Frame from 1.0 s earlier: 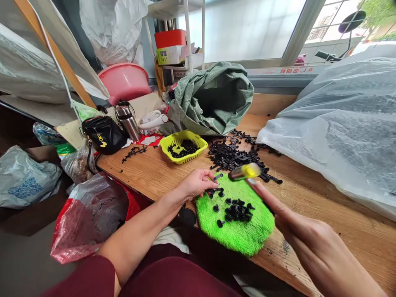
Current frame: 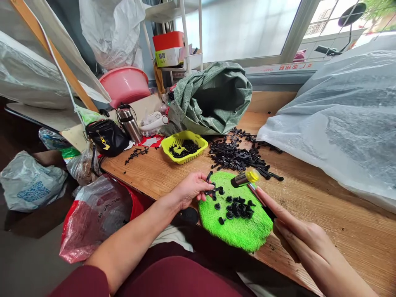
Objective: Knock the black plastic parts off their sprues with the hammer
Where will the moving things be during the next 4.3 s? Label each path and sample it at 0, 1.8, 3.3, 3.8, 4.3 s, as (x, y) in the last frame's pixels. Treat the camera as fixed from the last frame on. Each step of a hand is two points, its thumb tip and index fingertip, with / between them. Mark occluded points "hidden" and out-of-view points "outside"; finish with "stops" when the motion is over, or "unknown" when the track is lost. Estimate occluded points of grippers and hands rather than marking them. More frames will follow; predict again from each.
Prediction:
hammer with yellow and black tips: (255, 192) hidden hidden (239, 199) (314, 212)
black plastic sprue with parts: (212, 186) (210, 188) (218, 201) (217, 201) (218, 177)
left hand: (220, 188)/(212, 185) (219, 190)/(209, 188) (223, 193)/(223, 194) (223, 194)/(222, 197) (222, 180)/(221, 174)

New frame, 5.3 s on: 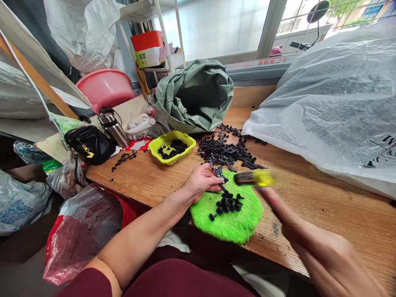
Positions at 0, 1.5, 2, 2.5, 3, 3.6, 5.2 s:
hammer with yellow and black tips: (261, 185) hidden (336, 220) (331, 220) (321, 218) (324, 219) (326, 221)
black plastic sprue with parts: hidden hidden (256, 167) (212, 164) (210, 207) (207, 204) (198, 218)
left hand: (227, 182)/(218, 175) (120, 177)/(117, 181) (252, 168)/(255, 168) (212, 160)/(216, 162) (217, 214)/(210, 203) (214, 211)/(208, 207) (204, 217)/(195, 217)

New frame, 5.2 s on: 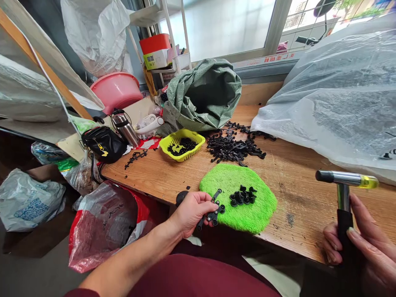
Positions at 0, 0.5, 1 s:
hammer with yellow and black tips: (344, 210) (286, 209) (233, 207)

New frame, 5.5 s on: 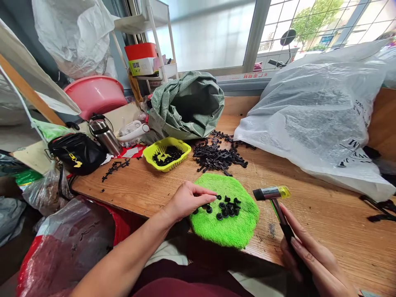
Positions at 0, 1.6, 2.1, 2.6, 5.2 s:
hammer with yellow and black tips: (280, 214) (235, 197) (278, 203) (287, 220) hidden
black plastic sprue with parts: (207, 205) (210, 205) (196, 183) (208, 191) hidden
left hand: (216, 199)/(218, 197) (217, 198)/(215, 204) (200, 184)/(203, 190) (216, 194)/(208, 192) (108, 205)/(104, 210)
right hand: (292, 236)/(281, 205) (276, 226)/(249, 197) (285, 224)/(268, 191) (298, 239)/(287, 210) unknown

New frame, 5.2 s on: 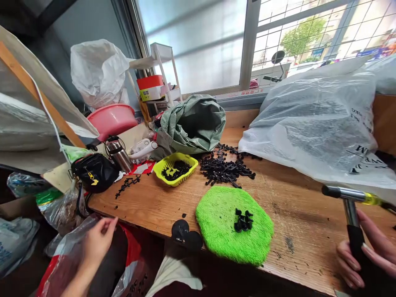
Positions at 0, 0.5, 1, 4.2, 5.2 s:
hammer with yellow and black tips: hidden (354, 227) (347, 223) (346, 226) (345, 227)
handful of small black plastic parts: hidden (184, 167) (186, 165) (230, 211) (230, 211)
left hand: (124, 221)/(119, 226) (184, 162)/(182, 162) (192, 166)/(192, 164) (210, 223)/(211, 223) (214, 219)/(220, 224)

